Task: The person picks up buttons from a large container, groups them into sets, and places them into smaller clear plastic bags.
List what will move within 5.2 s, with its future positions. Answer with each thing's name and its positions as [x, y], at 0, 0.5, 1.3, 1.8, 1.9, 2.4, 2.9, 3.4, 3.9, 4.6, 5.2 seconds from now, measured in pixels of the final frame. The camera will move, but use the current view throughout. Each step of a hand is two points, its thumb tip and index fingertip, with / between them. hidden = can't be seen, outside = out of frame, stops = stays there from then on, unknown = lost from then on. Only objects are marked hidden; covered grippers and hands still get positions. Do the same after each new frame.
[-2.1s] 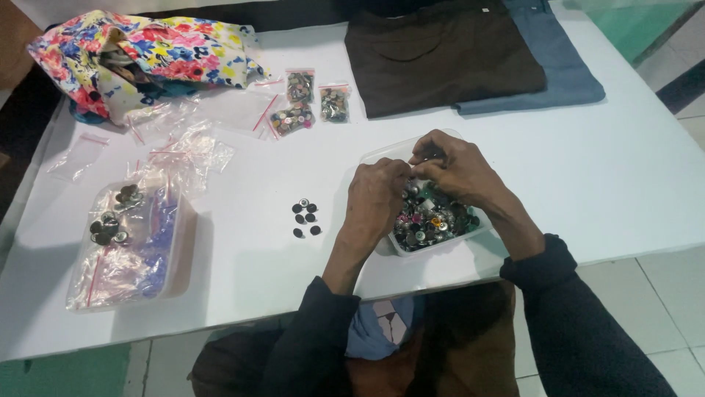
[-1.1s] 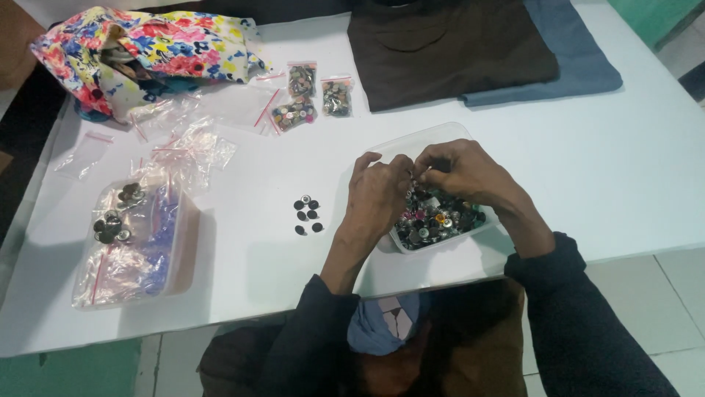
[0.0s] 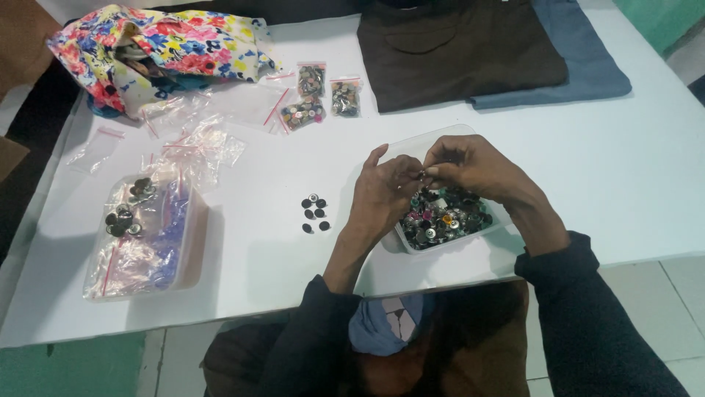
left hand: [421, 184]/[421, 173] [418, 179]/[423, 172] [406, 176]/[414, 164] [410, 173]/[418, 168] [410, 174]/[418, 167] [410, 173]/[419, 171] [410, 173]/[418, 169] [411, 176]/[418, 171] [411, 178]/[418, 172] [412, 178]/[420, 170] [414, 169]/[420, 166]
right hand: [428, 172]/[423, 167] [434, 165]/[423, 159] [456, 167]/[440, 163] [458, 160]/[448, 157] [464, 162]/[452, 159] [455, 157]/[447, 155] [456, 163]/[449, 158] [460, 164]/[449, 159] [456, 169]/[454, 165] [440, 154]/[445, 158] [440, 166]/[429, 155]

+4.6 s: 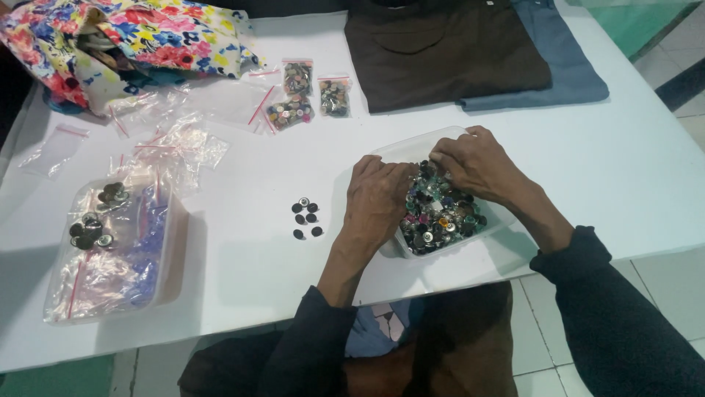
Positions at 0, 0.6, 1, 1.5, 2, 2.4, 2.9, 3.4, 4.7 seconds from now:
left hand: [409, 181]/[416, 173] [411, 173]/[417, 169] [362, 210]/[368, 202] [297, 246]/[298, 236] [299, 239]/[302, 223] [256, 241]/[257, 222] [245, 252]/[227, 232] [248, 252]/[226, 219] [216, 190]/[191, 171]
right hand: [434, 156]/[439, 161] [436, 168]/[425, 157] [392, 211]/[377, 194] [317, 247]/[309, 239] [307, 240]/[303, 213] [292, 241]/[277, 216] [201, 193]/[195, 173] [212, 187]/[210, 165] [236, 213]/[227, 200]

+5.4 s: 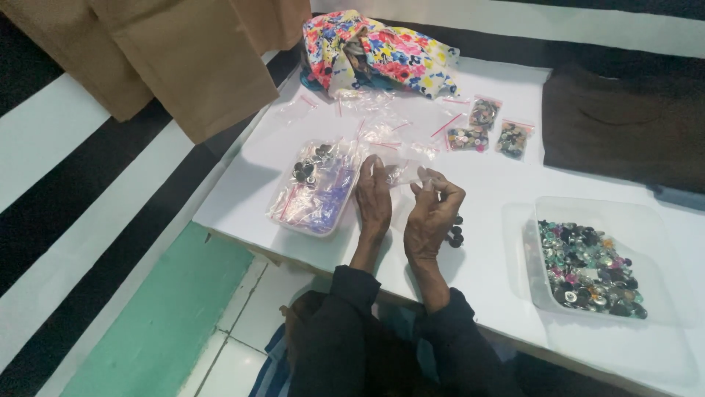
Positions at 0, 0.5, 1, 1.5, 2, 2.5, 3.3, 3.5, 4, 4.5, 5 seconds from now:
small clear zip bag: [405, 171] [415, 170] [415, 178] [439, 226] [445, 233] [447, 234] [450, 238] [456, 240] [428, 227] [412, 222] [432, 230]
left hand: [378, 162]/[380, 157] [403, 165]/[389, 151] [383, 174]/[381, 161] [419, 232]/[420, 228] [456, 254]/[459, 250] [435, 242]/[442, 237] [444, 243]/[449, 230] [455, 243]/[465, 216] [420, 231]/[423, 237] [409, 224]/[409, 228] [434, 224]/[434, 218]
right hand: [427, 182]/[435, 184] [430, 182]/[433, 176] [440, 195]/[440, 180] [467, 222]/[457, 218] [459, 243]/[461, 230] [465, 249]/[447, 239] [468, 256]/[452, 248] [479, 248]/[463, 246] [471, 234]/[452, 222] [461, 248]/[459, 238] [454, 221]/[447, 209]

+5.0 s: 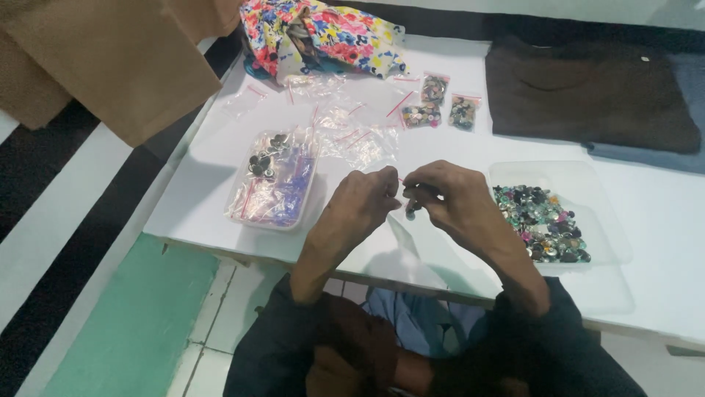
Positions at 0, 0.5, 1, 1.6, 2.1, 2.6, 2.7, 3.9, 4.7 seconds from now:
small clear zip bag: [394, 205] [382, 199] [385, 197] [389, 201] [386, 203] [378, 200] [378, 199] [375, 199] [385, 203]
left hand: [396, 199]/[394, 193] [381, 194]/[382, 189] [381, 196]/[383, 192] [387, 199]/[389, 193] [389, 200]/[386, 195] [376, 195]/[375, 191] [376, 195]/[375, 192] [373, 198]/[372, 191] [390, 199]/[387, 193]
right hand: [414, 193]/[405, 182] [427, 191]/[423, 178] [429, 205]/[424, 194] [418, 192]/[409, 178] [403, 185]/[391, 170] [423, 193]/[419, 184] [419, 202]/[415, 192] [404, 211]/[393, 203] [401, 188]/[393, 177]

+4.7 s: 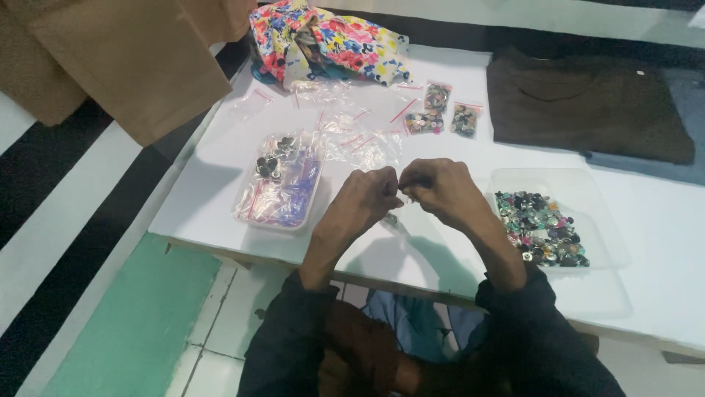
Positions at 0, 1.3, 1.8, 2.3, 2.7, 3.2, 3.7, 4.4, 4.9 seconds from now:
small clear zip bag: [391, 206] [389, 199] [386, 199] [390, 206] [388, 206] [391, 188] [394, 189] [392, 197] [404, 187]
left hand: [397, 202]/[394, 196] [387, 198]/[387, 191] [384, 196]/[385, 192] [394, 203]/[390, 193] [394, 204]/[391, 192] [403, 176]/[390, 156] [397, 170]/[392, 171] [401, 170]/[399, 173] [401, 196]/[396, 186]
right hand: [408, 191]/[400, 181] [431, 208]/[432, 203] [411, 197]/[409, 191] [400, 186]/[396, 176] [403, 191]/[394, 174] [406, 179]/[401, 160] [408, 165]/[404, 165] [402, 169]/[401, 170] [419, 164]/[418, 161]

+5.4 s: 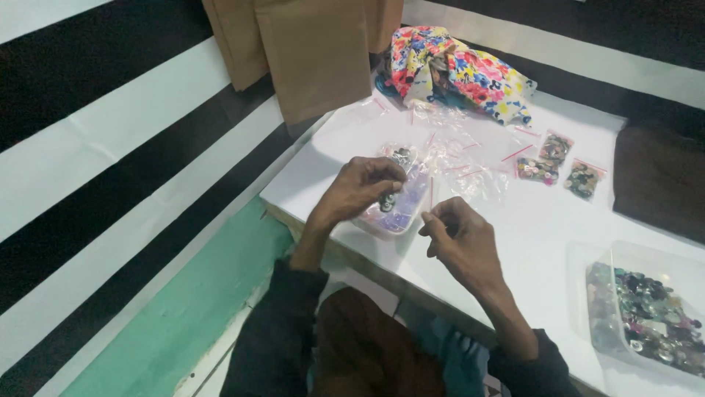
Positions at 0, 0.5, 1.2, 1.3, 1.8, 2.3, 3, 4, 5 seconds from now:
small clear zip bag: [403, 197] [390, 184] [388, 190] [387, 191] [387, 188] [385, 186] [391, 184] [395, 193] [395, 193]
left hand: [399, 188]/[406, 182] [388, 177]/[394, 164] [381, 185]/[389, 165] [383, 184]/[390, 165] [381, 175]/[390, 157] [383, 170]/[390, 157] [386, 166]/[388, 148] [638, 327]/[653, 307] [663, 312]/[685, 296]
right hand: [426, 214]/[434, 215] [388, 216]/[385, 198] [393, 205]/[384, 185] [394, 205]/[384, 185] [393, 207]/[386, 183] [390, 207]/[386, 182] [391, 211]/[403, 170] [687, 336]/[683, 321] outside

